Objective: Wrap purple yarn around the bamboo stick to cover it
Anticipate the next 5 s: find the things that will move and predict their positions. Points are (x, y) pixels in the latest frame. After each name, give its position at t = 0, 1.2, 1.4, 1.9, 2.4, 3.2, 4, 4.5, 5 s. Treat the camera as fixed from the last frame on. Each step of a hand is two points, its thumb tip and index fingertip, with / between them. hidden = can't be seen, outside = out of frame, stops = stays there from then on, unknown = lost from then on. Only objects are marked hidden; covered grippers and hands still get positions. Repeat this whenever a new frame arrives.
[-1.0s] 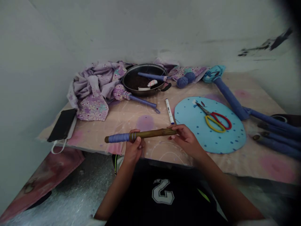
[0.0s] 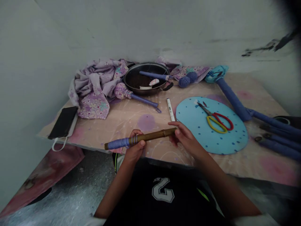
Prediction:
bamboo stick partly wrapped in purple yarn: (142, 138) (138, 141) (137, 142) (138, 140) (138, 141) (136, 145) (144, 150) (148, 147) (148, 138)
left hand: (144, 142)/(140, 135) (145, 145)/(141, 136) (146, 145)/(141, 138) (147, 144)/(142, 137) (146, 145)/(142, 136) (147, 145)/(140, 140) (152, 151)/(145, 145) (150, 152)/(144, 146) (148, 138)/(145, 133)
right hand: (173, 131)/(168, 126) (171, 135)/(169, 131) (172, 133)/(167, 128) (172, 131)/(169, 129) (171, 132)/(167, 135) (168, 132)/(167, 130) (173, 127)/(176, 132) (177, 127)/(180, 132) (182, 129)/(184, 130)

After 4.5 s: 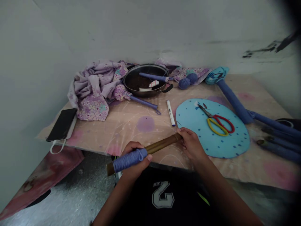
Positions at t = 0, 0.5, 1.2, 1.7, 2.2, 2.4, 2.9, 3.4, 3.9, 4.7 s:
bamboo stick partly wrapped in purple yarn: (147, 151) (147, 141) (147, 134) (149, 134) (151, 141) (157, 147) (168, 152) (168, 152) (172, 153) (151, 137)
left hand: (149, 156)/(143, 149) (147, 142)/(144, 136) (148, 136)/(147, 132) (149, 137)/(148, 132) (156, 143)/(154, 141) (163, 149)/(157, 151) (175, 162)/(169, 158) (175, 161)/(172, 159) (176, 160)/(178, 159) (150, 139)/(154, 132)
right hand: (177, 129)/(180, 135) (182, 132)/(184, 132) (179, 135)/(177, 136) (183, 133)/(180, 133) (172, 136)/(171, 132) (160, 138)/(158, 135) (161, 140)/(153, 143) (156, 140)/(156, 140) (155, 143)/(153, 147) (173, 148)/(163, 159)

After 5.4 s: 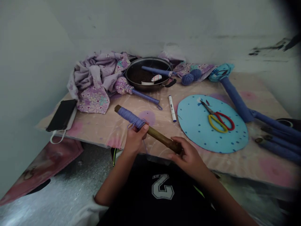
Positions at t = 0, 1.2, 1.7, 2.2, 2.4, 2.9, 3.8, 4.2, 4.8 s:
bamboo stick partly wrapped in purple yarn: (148, 129) (171, 117) (160, 128) (152, 132) (155, 133) (149, 132) (163, 142) (161, 145) (165, 146)
left hand: (149, 126)/(148, 125) (142, 127)/(144, 131) (138, 124)/(140, 128) (146, 137)/(147, 144) (144, 132)/(145, 140) (150, 128)/(140, 134) (159, 140)/(152, 142) (159, 141)/(150, 142) (161, 145)/(157, 147)
right hand: (170, 152)/(169, 140) (195, 147)/(187, 161) (191, 153)/(178, 167) (181, 146)/(186, 143) (183, 146)/(185, 146) (173, 155)/(168, 150) (163, 152)/(165, 148) (163, 150)/(160, 152) (164, 148)/(158, 149)

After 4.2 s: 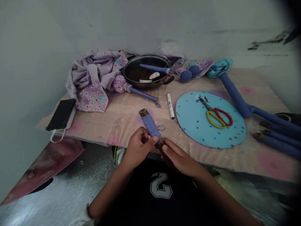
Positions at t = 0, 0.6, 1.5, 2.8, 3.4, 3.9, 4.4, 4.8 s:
bamboo stick partly wrapped in purple yarn: (159, 141) (163, 143) (163, 145) (169, 146) (168, 142) (165, 144) stops
left hand: (157, 137)/(148, 139) (159, 141)/(155, 143) (157, 141)/(153, 145) (164, 145)/(156, 145) (161, 139)/(155, 143) (162, 142)/(155, 144) stops
right hand: (161, 146)/(158, 149) (162, 144)/(157, 146) (160, 151)/(161, 148) (159, 148)/(163, 143) (162, 140)/(166, 140) (159, 146)/(166, 144) unknown

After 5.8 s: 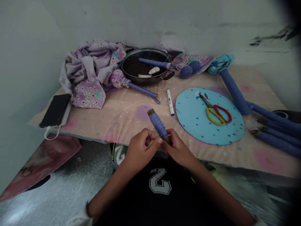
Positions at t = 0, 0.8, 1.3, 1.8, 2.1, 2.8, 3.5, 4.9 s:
bamboo stick partly wrapped in purple yarn: (167, 142) (166, 143) (168, 144) (166, 143) (165, 144) (164, 139) (163, 138) (161, 144)
right hand: (160, 140)/(162, 136) (159, 142)/(166, 144) (160, 144)/(168, 143) (162, 141)/(159, 142) (158, 144)/(164, 143) (160, 143)/(159, 137) (161, 142)/(159, 133) (167, 147)/(159, 137)

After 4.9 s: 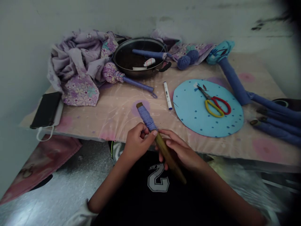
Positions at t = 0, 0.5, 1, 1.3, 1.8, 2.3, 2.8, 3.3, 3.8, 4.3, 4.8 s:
bamboo stick partly wrapped in purple yarn: (159, 140) (160, 138) (156, 136) (158, 137) (155, 135) (159, 134) (161, 140) (157, 137) (159, 136) (157, 138) (161, 137)
right hand: (164, 142)/(156, 132) (161, 148)/(160, 145) (167, 147)/(162, 141) (161, 152)/(166, 148) (163, 147)/(159, 138) (162, 150)/(162, 145) (166, 148)/(162, 146) (162, 148)/(162, 144) (160, 151)/(160, 142) (163, 149)/(158, 146) (163, 150)/(165, 145)

